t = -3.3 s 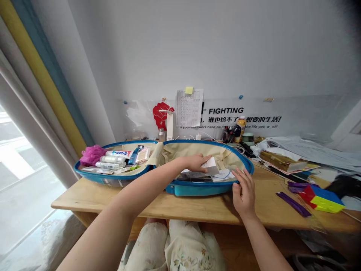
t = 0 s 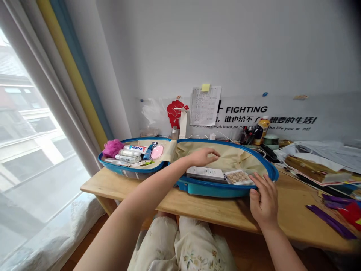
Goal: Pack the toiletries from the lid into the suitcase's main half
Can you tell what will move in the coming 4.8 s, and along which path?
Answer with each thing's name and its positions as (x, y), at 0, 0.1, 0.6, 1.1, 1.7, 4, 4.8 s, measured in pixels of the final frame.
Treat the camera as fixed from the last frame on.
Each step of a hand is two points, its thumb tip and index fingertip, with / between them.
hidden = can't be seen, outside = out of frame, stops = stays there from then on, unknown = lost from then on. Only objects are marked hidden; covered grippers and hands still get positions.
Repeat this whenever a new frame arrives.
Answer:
white toothpaste tube: (135, 148) (135, 148) (135, 148) (141, 143) (149, 136) (226, 162) (226, 162)
blue tube: (149, 151) (149, 151) (149, 151) (149, 151) (149, 151) hidden (223, 152)
left hand: (217, 157)/(218, 157) (197, 147)/(201, 148) (133, 148)/(139, 143) unknown

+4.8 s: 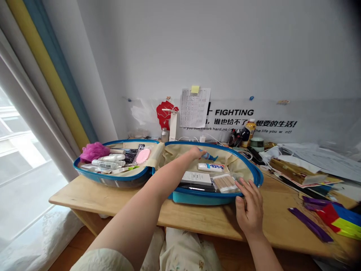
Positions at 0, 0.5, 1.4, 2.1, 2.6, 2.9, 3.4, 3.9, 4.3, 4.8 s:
blue tube: (209, 157) (212, 161) (205, 163) stops
pink sponge pad: (143, 156) (143, 156) hidden (206, 159) (225, 182) stops
slim white spray bottle: (113, 157) (113, 157) (113, 157) (113, 157) (113, 157) (113, 157) (125, 153) (143, 146) (163, 138) (189, 165)
left hand: (206, 151)/(202, 155) (205, 159)/(202, 154) unknown

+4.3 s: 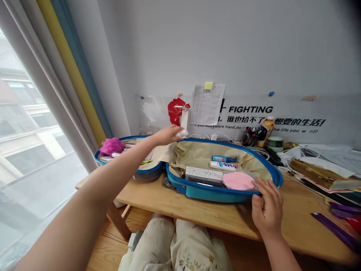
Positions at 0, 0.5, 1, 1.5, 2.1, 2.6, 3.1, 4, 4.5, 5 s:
slim white spray bottle: (182, 133) (203, 161) (201, 162) (197, 164) stops
clear bottle with white label: (125, 157) (125, 157) (125, 157) (125, 157) (173, 150) (200, 146) (198, 157) (197, 158) stops
left hand: (180, 138)/(182, 130) (202, 165)/(204, 159) unknown

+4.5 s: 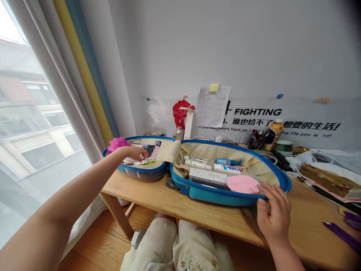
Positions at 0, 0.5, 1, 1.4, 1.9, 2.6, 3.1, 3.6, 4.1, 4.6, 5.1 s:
small pale pink box: hidden (142, 158) (175, 146) (202, 149) (203, 156) (199, 155) stops
small white tube: hidden hidden hidden (137, 156) (137, 156) (137, 157) (146, 141) (198, 161) (200, 161) (195, 158) (195, 158)
left hand: (141, 160)/(148, 158) (143, 162)/(144, 158) (170, 151)/(174, 142) (195, 151)/(199, 147) (194, 160)/(201, 154) (142, 154)/(146, 153) (148, 146)/(147, 142) (195, 166)/(198, 159) (193, 163)/(196, 160) (136, 144)/(140, 142) (140, 146)/(143, 146)

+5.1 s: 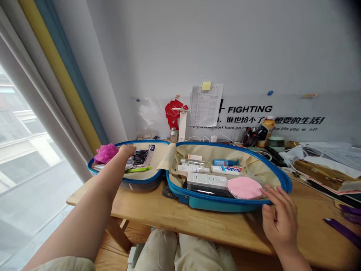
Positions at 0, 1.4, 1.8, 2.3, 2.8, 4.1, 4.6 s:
small cream bottle: (134, 151) (199, 163) (191, 164) stops
small white bottle: (126, 158) (126, 158) (129, 157) (132, 155) (159, 134) (192, 163) (192, 163)
left hand: (132, 152)/(135, 151) (197, 163)/(200, 160) (141, 148)/(146, 146) (131, 156)/(133, 156) (159, 138)/(161, 133) (130, 157)/(134, 155) (127, 161)/(130, 157)

